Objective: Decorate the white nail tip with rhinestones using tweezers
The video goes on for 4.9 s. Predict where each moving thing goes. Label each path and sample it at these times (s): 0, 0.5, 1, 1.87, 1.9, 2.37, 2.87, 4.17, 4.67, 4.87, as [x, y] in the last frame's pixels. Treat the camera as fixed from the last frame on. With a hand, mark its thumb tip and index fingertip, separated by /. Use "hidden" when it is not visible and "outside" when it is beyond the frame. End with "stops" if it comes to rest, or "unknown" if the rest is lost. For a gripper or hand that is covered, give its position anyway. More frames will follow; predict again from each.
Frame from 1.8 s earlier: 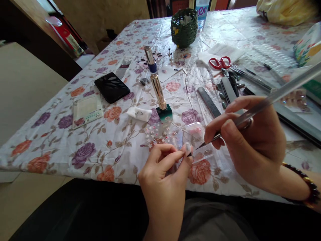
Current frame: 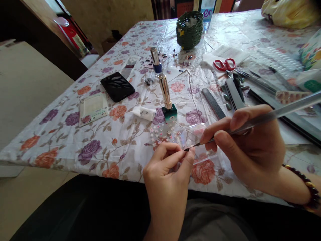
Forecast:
thin silver nail art brush: [261, 119] [261, 117] [261, 119] [262, 119] [262, 119] [271, 119] hidden [268, 144] [289, 114] [300, 110]
white nail tip on a small holder: [188, 145] [188, 145] [188, 145] [188, 146] [188, 145] [191, 146] [196, 152] [195, 152] [192, 157] [193, 160]
left hand: [192, 152]/[195, 159] [193, 151]/[194, 158] [193, 152]/[195, 159] [193, 152]/[194, 159] [193, 152]/[194, 159] [193, 151]/[194, 154] [191, 156]/[193, 159] [191, 156]/[193, 160] [187, 158]/[192, 155] [191, 158]/[195, 159]
right hand: [215, 140]/[237, 130] [214, 139]/[236, 128] [214, 140]/[236, 130] [215, 141]/[237, 131] [215, 141]/[237, 131] [227, 135]/[249, 125] unknown

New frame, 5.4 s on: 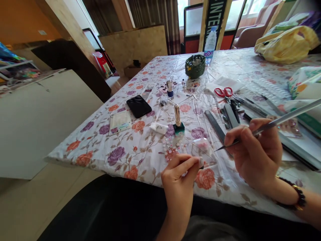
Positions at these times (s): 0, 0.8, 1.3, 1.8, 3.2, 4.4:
thin silver nail art brush: [268, 125] [266, 119] [263, 119] [257, 114] [233, 138] [240, 140]
white nail tip on a small holder: [201, 163] [204, 155] stops
stained white tissue: [159, 128] [159, 128] [159, 128] [162, 129] [173, 142] [169, 141]
left hand: [200, 162]/[204, 162] [203, 158]/[203, 154] [190, 163]/[190, 154] [159, 128]/[159, 120] [168, 144]/[166, 149] [168, 140]/[159, 140]
right hand: [238, 133]/[253, 131] [239, 125]/[247, 123] [238, 123]/[245, 122] [238, 117]/[231, 121] [209, 142]/[210, 142] [214, 142]/[213, 143]

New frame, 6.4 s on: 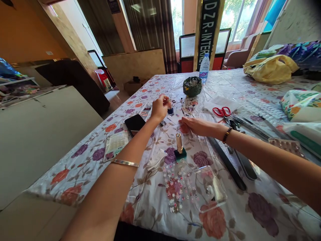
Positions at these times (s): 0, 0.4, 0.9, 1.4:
thin silver nail art brush: hidden [200, 113] [214, 105] [223, 131]
blue nail polish bottle with silver cap: [170, 108] [180, 114] [194, 115] [202, 139]
left hand: [170, 104]/[170, 100] [182, 110]/[181, 104] [196, 111]/[198, 99] [177, 162]/[175, 149]

